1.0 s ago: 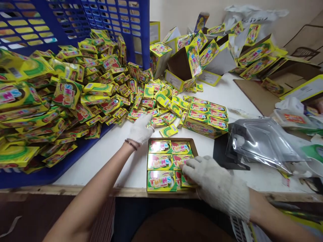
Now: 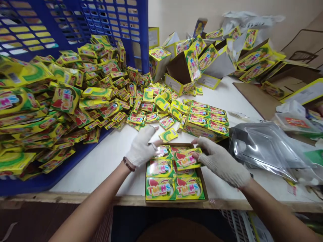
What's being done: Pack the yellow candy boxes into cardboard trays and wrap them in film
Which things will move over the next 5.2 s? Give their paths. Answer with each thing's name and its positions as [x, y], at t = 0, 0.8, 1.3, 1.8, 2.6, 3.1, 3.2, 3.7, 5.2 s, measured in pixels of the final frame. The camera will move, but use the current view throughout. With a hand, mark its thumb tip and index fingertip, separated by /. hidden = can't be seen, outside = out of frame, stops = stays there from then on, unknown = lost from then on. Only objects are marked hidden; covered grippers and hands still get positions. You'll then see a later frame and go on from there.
yellow candy box: [187, 159] [184, 167] [184, 167] [184, 167] hidden hidden hidden hidden hidden
yellow candy box: hidden [180, 139] [184, 151] [182, 151] [182, 151] [182, 151] [182, 151] [182, 151] hidden
yellow candy box: hidden [149, 129] [153, 131] [145, 129] [160, 190] [160, 190] [160, 190] [160, 190] hidden
yellow candy box: hidden hidden [169, 134] [169, 134] [170, 132] [160, 167] [158, 167] [159, 167] hidden
yellow candy box: hidden hidden hidden hidden hidden [150, 117] [151, 117] [160, 133] [159, 151]
left hand: [159, 140]/[158, 129] [176, 143]/[183, 125] [143, 132]/[152, 128] [140, 129]/[144, 126] [172, 137]/[173, 129] [154, 126]/[152, 126] [150, 124]/[152, 119] [160, 137]/[160, 129] [136, 132]/[140, 126]
right hand: [191, 152]/[190, 146] [191, 135]/[191, 128] [190, 145]/[188, 147] [188, 164]/[185, 156] [175, 171]/[170, 156] [166, 162]/[159, 162] [163, 162]/[159, 163] [182, 132]/[179, 125] [183, 200]/[177, 175]

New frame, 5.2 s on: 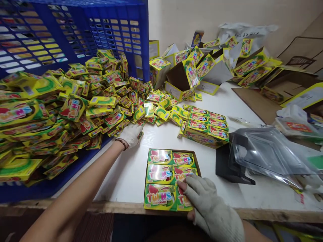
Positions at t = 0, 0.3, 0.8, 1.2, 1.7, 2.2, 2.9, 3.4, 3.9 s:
clear plastic film cover: hidden hidden hidden hidden hidden hidden hidden [282, 158] [176, 178]
yellow candy box: [139, 133] [151, 135] [165, 156] [165, 156] [165, 156] hidden hidden hidden hidden
yellow candy box: hidden hidden [127, 131] [133, 142] [189, 152] [181, 158] [183, 157] stops
left hand: [139, 137]/[142, 131] [160, 134]/[153, 126] [127, 139]/[127, 134] [133, 144]/[130, 137] [170, 144]/[168, 133] [170, 148]/[167, 154] [173, 152]/[170, 142] [185, 167]/[186, 150] [163, 137]/[157, 125]
right hand: [185, 208]/[179, 181] [181, 164]/[185, 141] [184, 165]/[181, 168] [186, 166]/[181, 152] [186, 146]/[174, 140] [175, 153]/[173, 148] [175, 145]/[175, 145] [271, 168]/[263, 147] [204, 184]/[193, 173]

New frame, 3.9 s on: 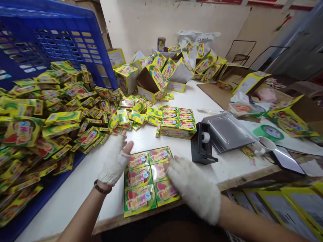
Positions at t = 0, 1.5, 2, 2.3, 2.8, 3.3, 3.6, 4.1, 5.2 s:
cardboard tray of yellow candy boxes: [150, 180] [153, 180] [154, 177] [154, 179] [154, 179] [154, 179] [154, 178] [155, 178] [154, 160]
clear plastic film cover: [151, 178] [151, 180] [152, 176] [152, 179] [152, 178] [153, 179] [152, 178] [153, 177] [154, 158]
left hand: [133, 142]/[128, 132] [179, 189]/[178, 160] [180, 188]/[178, 160] [180, 189]/[177, 159] [180, 189]/[177, 160] [181, 190]/[177, 159] [180, 185]/[177, 159] [171, 190]/[178, 173] [160, 182]/[165, 183]
right hand: [176, 176]/[166, 168] [184, 190]/[182, 185] [190, 186]/[192, 188] [222, 153]/[216, 155] [216, 167]/[215, 171] [204, 172]/[208, 178] [181, 170]/[189, 173] [174, 173]/[180, 174] [210, 170]/[210, 176]

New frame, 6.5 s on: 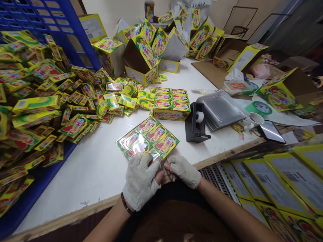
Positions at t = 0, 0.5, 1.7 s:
cardboard tray of yellow candy boxes: [148, 143] [145, 142] [151, 136]
clear plastic film cover: [148, 141] [145, 140] [151, 133]
left hand: [163, 169]/[160, 162] [157, 164]/[156, 165] [152, 166]/[158, 156]
right hand: [162, 163]/[167, 171] [167, 128]/[165, 128] [205, 129]/[202, 133]

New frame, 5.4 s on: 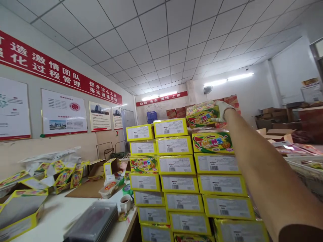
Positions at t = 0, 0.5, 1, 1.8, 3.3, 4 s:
clear plastic film cover: [93, 220] [93, 220] [93, 220] [91, 226] outside hidden

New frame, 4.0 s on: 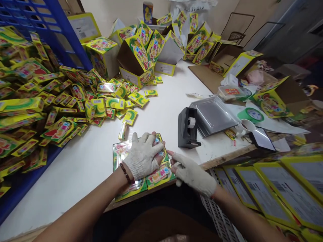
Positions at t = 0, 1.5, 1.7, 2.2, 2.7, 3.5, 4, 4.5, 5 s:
cardboard tray of yellow candy boxes: [143, 168] [144, 163] [145, 162] [145, 163] [146, 163] [146, 160] [146, 133] stops
clear plastic film cover: [142, 167] [142, 163] [142, 162] [142, 163] [143, 162] [144, 159] [144, 132] stops
left hand: [161, 155]/[164, 143] [175, 170]/[166, 143] [176, 170]/[166, 143] [173, 169]/[166, 143] [170, 160]/[167, 143] [139, 185]/[151, 177] [153, 156]/[159, 149] [146, 164]/[152, 161] [155, 162]/[156, 152]
right hand: [170, 167]/[163, 150] [201, 141]/[195, 139] [200, 135]/[198, 138] [200, 149]/[200, 155] [171, 153]/[175, 160] [204, 135]/[199, 138] [199, 150]/[198, 155] [172, 157]/[172, 163] [157, 154]/[160, 163]

